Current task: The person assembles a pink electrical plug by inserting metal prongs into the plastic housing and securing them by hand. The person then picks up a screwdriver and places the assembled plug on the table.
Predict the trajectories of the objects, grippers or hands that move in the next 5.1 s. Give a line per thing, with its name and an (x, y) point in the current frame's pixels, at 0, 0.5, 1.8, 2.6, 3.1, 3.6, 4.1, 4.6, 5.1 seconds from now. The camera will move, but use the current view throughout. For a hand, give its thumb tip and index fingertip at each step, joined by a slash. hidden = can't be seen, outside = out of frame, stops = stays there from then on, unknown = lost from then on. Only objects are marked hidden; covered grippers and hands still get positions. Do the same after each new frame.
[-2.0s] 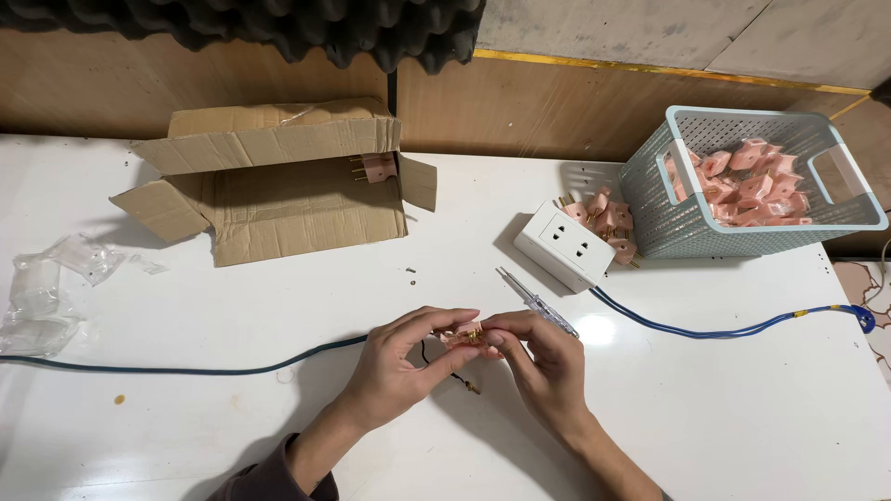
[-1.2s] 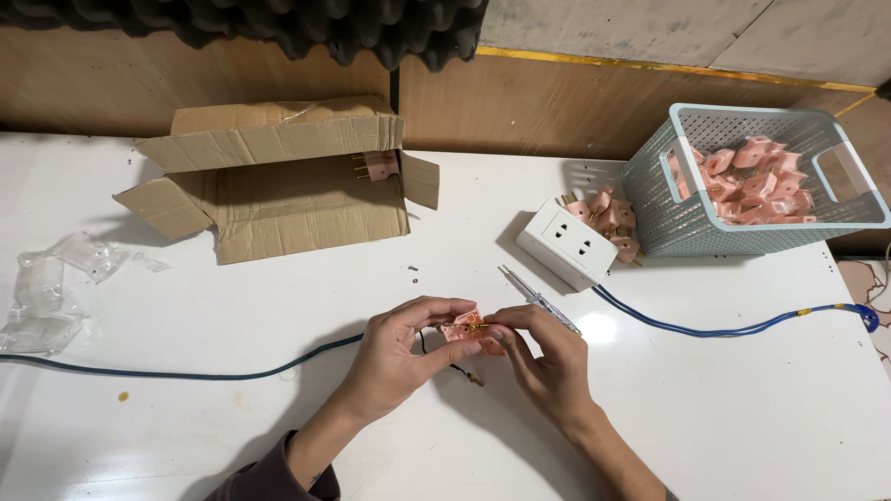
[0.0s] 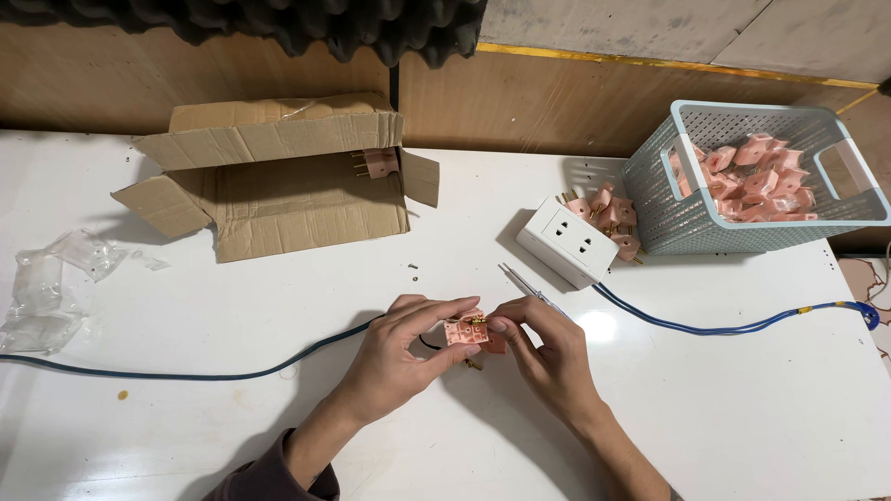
brass plug prong: (473, 365) (476, 365) (477, 353) (478, 359) (480, 362) (481, 363) (482, 362) (483, 382) (481, 373)
dark blue cable: (226, 377) (227, 374) (235, 373) (233, 372) (236, 372) (238, 370) (239, 370) (241, 356) (240, 361)
left hand: (472, 350)/(474, 302) (475, 352)/(475, 304) (474, 346)/(474, 301) (477, 350)/(477, 304) (475, 353)/(477, 304) (474, 353)/(475, 314) (476, 353)/(479, 323) stops
right hand: (498, 321)/(495, 329) (501, 323)/(496, 322) (501, 312)/(493, 321) (504, 309)/(498, 328) (502, 312)/(499, 335) (501, 317)/(500, 336) (503, 321)/(501, 336) (512, 334)/(500, 336) (506, 330)/(501, 336)

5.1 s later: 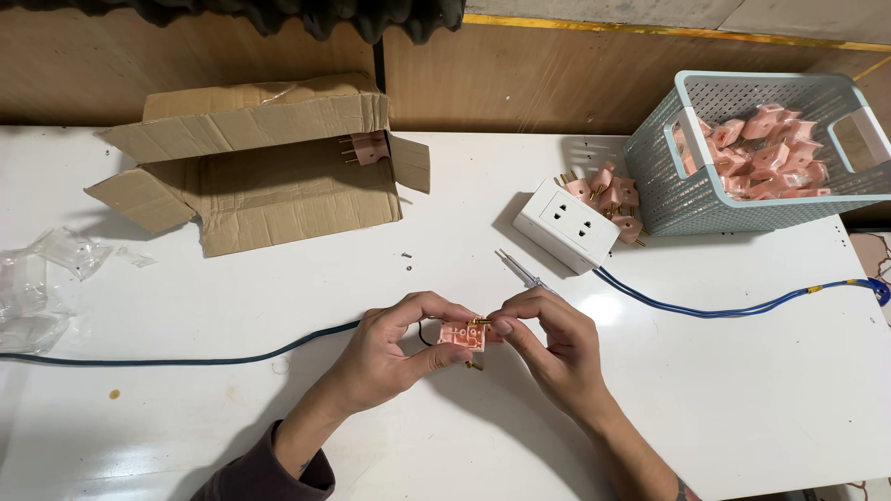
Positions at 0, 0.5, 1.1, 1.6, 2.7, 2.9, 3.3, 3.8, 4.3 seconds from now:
pink plug housing half: (462, 335) (461, 329) (462, 331) (461, 327) (422, 281) (419, 281) (426, 284) (444, 301) (451, 309)
brass plug prong: (480, 321) (479, 315) (479, 315) (479, 313) (435, 262) (433, 261) (445, 263) (466, 282) (472, 294)
brass plug prong: (475, 366) hidden hidden hidden (455, 325) (461, 322) (465, 321) (474, 321) (473, 318)
dark blue cable: (221, 362) (218, 363) (218, 364) (216, 363) (202, 389) (201, 391) (202, 391) (207, 383) (210, 383)
left hand: (467, 353)/(470, 320) (468, 354)/(467, 309) (470, 355)/(469, 308) (472, 349)/(465, 304) (432, 300)/(420, 249) (429, 297)/(416, 248) (441, 302)/(429, 255) (459, 333)/(455, 278) (457, 331)/(462, 276)
right hand: (500, 321)/(495, 327) (499, 319)/(494, 317) (501, 319)/(493, 316) (499, 309)/(495, 321) (456, 339)/(462, 314) (459, 333)/(460, 322) (476, 324)/(460, 314) (484, 328)/(480, 307) (482, 324)/(481, 300)

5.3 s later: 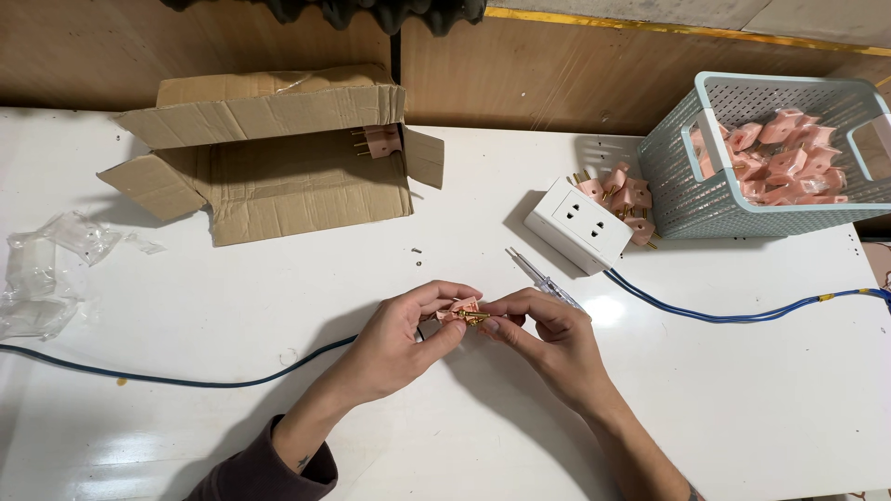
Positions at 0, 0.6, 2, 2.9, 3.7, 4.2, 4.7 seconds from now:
brass plug prong: (475, 317) (471, 326) (483, 326) (477, 321) (484, 351) (485, 360) (487, 364)
left hand: (462, 327)/(483, 294) (464, 331)/(487, 312) (476, 333)/(492, 304) (474, 329)/(487, 310) (464, 315)/(473, 308) (467, 317)/(477, 319) (463, 321)/(481, 311)

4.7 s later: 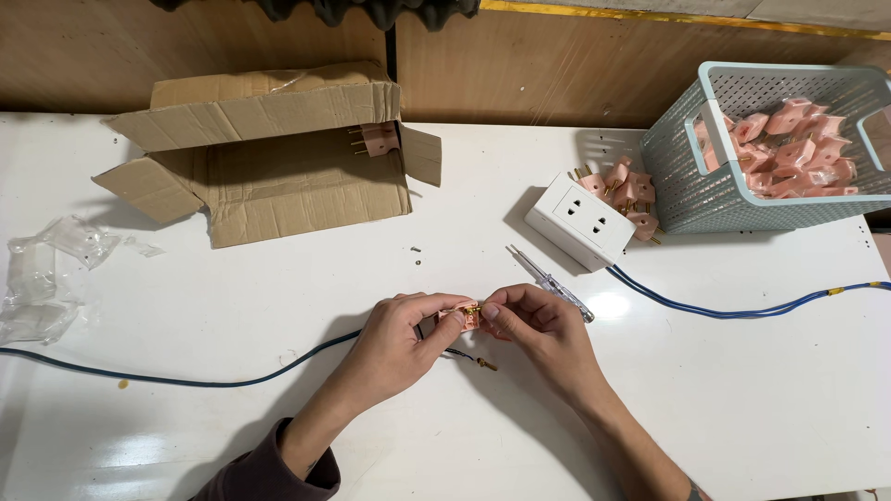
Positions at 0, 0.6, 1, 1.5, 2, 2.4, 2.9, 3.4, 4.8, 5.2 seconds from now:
brass plug prong: (486, 363) (487, 367) (487, 366) (487, 366) (489, 370) (485, 371) (480, 384) (479, 375) (477, 364) (478, 362)
dark blue cable: (223, 384) (222, 383) (224, 383) (223, 381) (224, 380) (220, 390) (217, 390) (218, 392) (214, 409) (219, 402)
left hand: (461, 320)/(480, 310) (458, 321)/(479, 308) (461, 319)/(476, 307) (464, 320)/(482, 308) (464, 323)/(482, 309) (459, 325)/(474, 310) (461, 324)/(479, 317) (463, 328)/(478, 314) (460, 334)/(472, 321) (467, 335)/(468, 327)
right hand: (480, 309)/(479, 307) (476, 309)/(472, 304) (476, 311)/(472, 306) (481, 312)/(479, 314) (492, 316)/(484, 321) (488, 324)/(483, 328) (488, 320)/(482, 326) (491, 320)/(478, 323) (482, 330)/(479, 331) (485, 329)/(481, 326)

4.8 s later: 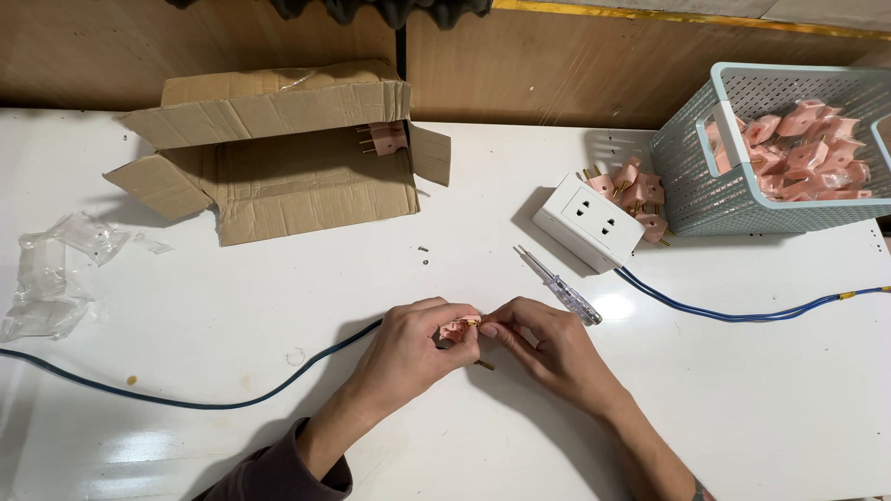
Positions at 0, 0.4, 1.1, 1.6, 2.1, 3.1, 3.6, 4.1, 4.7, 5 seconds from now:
pink plug housing half: (458, 328) (462, 327) (465, 335) (464, 348) (466, 357) (474, 338) (471, 333) (470, 330) (474, 324) (469, 319)
brass plug prong: (477, 321) (478, 320) (481, 327) (480, 342) (481, 348) (486, 332) (482, 327) (483, 322) (487, 317) (485, 313)
brass plug prong: (484, 365) (487, 363) (492, 378) (491, 392) (488, 401) (486, 371) (486, 369) stops
dark blue cable: (223, 406) (228, 399) (229, 392) (226, 390) (226, 387) (231, 379) stops
left hand: (468, 334)/(480, 321) (475, 335)/(476, 327) (482, 340)/(490, 327) (476, 353)/(492, 331) (482, 364)/(495, 355) (465, 340)/(483, 327) (469, 331)/(487, 323) (469, 329)/(489, 316) (477, 331)/(492, 309) (476, 324)/(488, 306)
right hand: (490, 331)/(487, 331) (494, 329)/(490, 327) (493, 337)/(497, 339) (493, 348)/(496, 352) (498, 357)/(489, 356) (499, 337)/(501, 337) (490, 329)/(495, 338) (489, 321)/(493, 329) (492, 319)/(500, 324) (492, 318)/(498, 318)

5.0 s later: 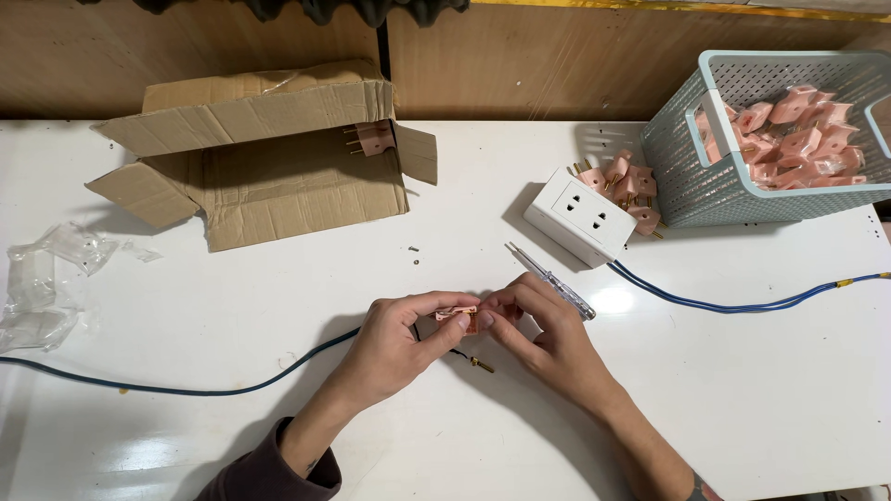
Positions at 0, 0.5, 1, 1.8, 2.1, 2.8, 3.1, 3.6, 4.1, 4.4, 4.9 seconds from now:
pink plug housing half: (458, 319) (467, 325) (473, 326) (460, 314) (459, 318) (436, 320) (435, 318) (434, 315) (440, 319) stops
brass plug prong: (482, 365) (486, 381) (485, 366) (484, 350) (482, 360) (481, 350) (472, 366) (473, 337) hidden hidden hidden
dark blue cable: (220, 391) (222, 380) (224, 374) (222, 372) (219, 373) (218, 375) (217, 384) (217, 383) (218, 381) (218, 384) (218, 394)
left hand: (464, 323)/(477, 305) (472, 320)/(486, 305) (473, 327)/(483, 307) (463, 326)/(475, 295) (464, 320)/(481, 295) (466, 315)/(472, 314) (466, 319)/(475, 321) (461, 314)/(464, 309) (473, 323)/(461, 315) (469, 319)/(461, 319) (464, 313)/(462, 302)
right hand: (482, 317)/(488, 317) (488, 308)/(482, 323) (495, 307)/(492, 327) (503, 307)/(495, 316) (499, 299)/(494, 320) (490, 297)/(481, 311) (489, 309)/(475, 309) (493, 315)/(486, 305) (494, 326)/(496, 325) (487, 331)/(492, 334) (483, 322)/(481, 311)

